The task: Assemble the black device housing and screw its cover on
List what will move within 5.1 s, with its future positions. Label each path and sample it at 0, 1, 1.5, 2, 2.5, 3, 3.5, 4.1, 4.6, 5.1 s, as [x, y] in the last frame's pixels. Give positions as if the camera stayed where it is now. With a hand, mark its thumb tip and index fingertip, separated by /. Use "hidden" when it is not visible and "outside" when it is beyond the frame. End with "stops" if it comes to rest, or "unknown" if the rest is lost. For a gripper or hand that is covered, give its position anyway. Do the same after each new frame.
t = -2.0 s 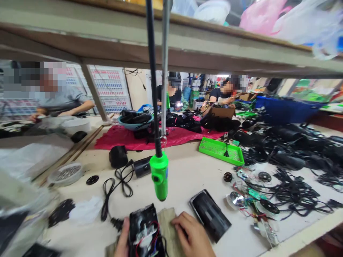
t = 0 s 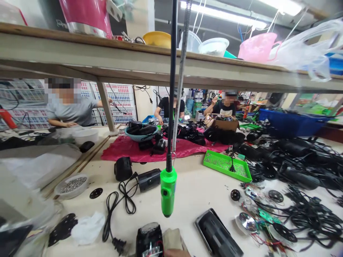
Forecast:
black device housing with wiring: hidden hidden hidden outside outside [141, 256] [147, 254] outside outside [145, 256]

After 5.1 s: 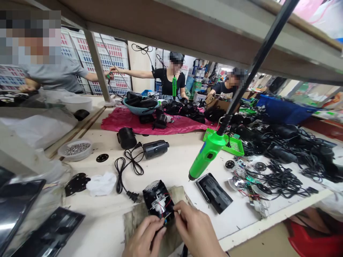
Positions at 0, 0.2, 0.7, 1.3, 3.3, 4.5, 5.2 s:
black device housing with wiring: [159, 202] [160, 202] [161, 201] [162, 203] [166, 198] stops
right hand: [180, 211]/[175, 213] [182, 209]/[178, 213] [183, 207]/[178, 209] [178, 213]/[177, 218] [176, 197]/[175, 198] [177, 195]/[176, 201] [177, 195]/[177, 201]

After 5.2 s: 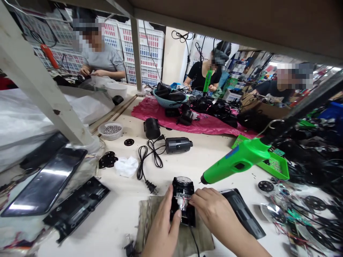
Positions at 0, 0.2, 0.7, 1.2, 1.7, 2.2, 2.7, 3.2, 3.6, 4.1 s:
left hand: [175, 208]/[170, 188] [175, 208]/[169, 188] [174, 207]/[171, 188] [174, 207]/[169, 187] [175, 206]/[171, 186] [175, 206]/[169, 185] [180, 214]/[173, 189] [184, 220]/[176, 192] [181, 220]/[176, 193] [184, 221]/[179, 196]
right hand: [194, 201]/[194, 208] [195, 201]/[193, 208] [193, 201]/[191, 207] [204, 207]/[199, 206] [198, 206]/[193, 208] [198, 206]/[192, 209] [201, 209]/[194, 207] [202, 208]/[195, 203] [202, 211]/[196, 205] [201, 207]/[193, 205]

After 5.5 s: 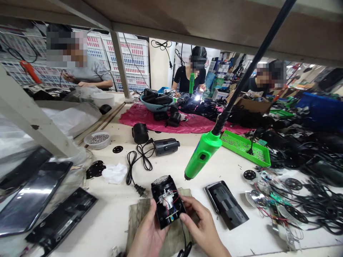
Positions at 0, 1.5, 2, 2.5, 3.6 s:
black device housing with wiring: [167, 201] [164, 206] [160, 208] [159, 209] [163, 203]
black cover with metal bracket: [227, 204] hidden hidden [170, 205] [173, 201]
left hand: [161, 199]/[167, 193] [147, 202]/[166, 193] [147, 204]/[165, 192] [159, 208]/[170, 191] [175, 199]/[172, 190]

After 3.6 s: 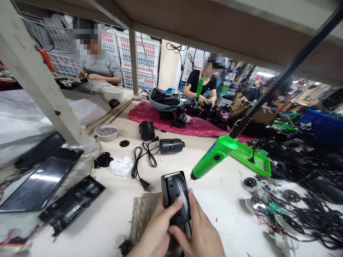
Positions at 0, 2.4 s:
black device housing with wiring: [168, 198] [183, 212]
black cover with metal bracket: [177, 198] [186, 207]
left hand: [180, 195]/[176, 188] [191, 219]/[185, 195]
right hand: [176, 223]/[192, 192] [191, 198]/[188, 185]

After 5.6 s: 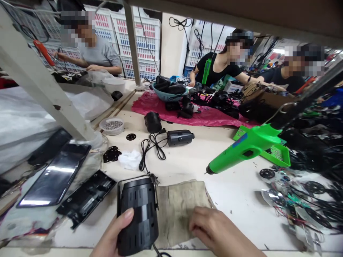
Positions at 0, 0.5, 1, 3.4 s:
black device housing with wiring: [137, 216] [154, 209] [155, 208] [179, 196]
black cover with metal bracket: [138, 213] [155, 206] [156, 205] [180, 194]
green electric screwdriver: [242, 150] [242, 150] [242, 150] [265, 179]
left hand: [137, 205]/[142, 200] [152, 204]/[150, 194] [156, 203]/[153, 194] [185, 188]/[179, 187]

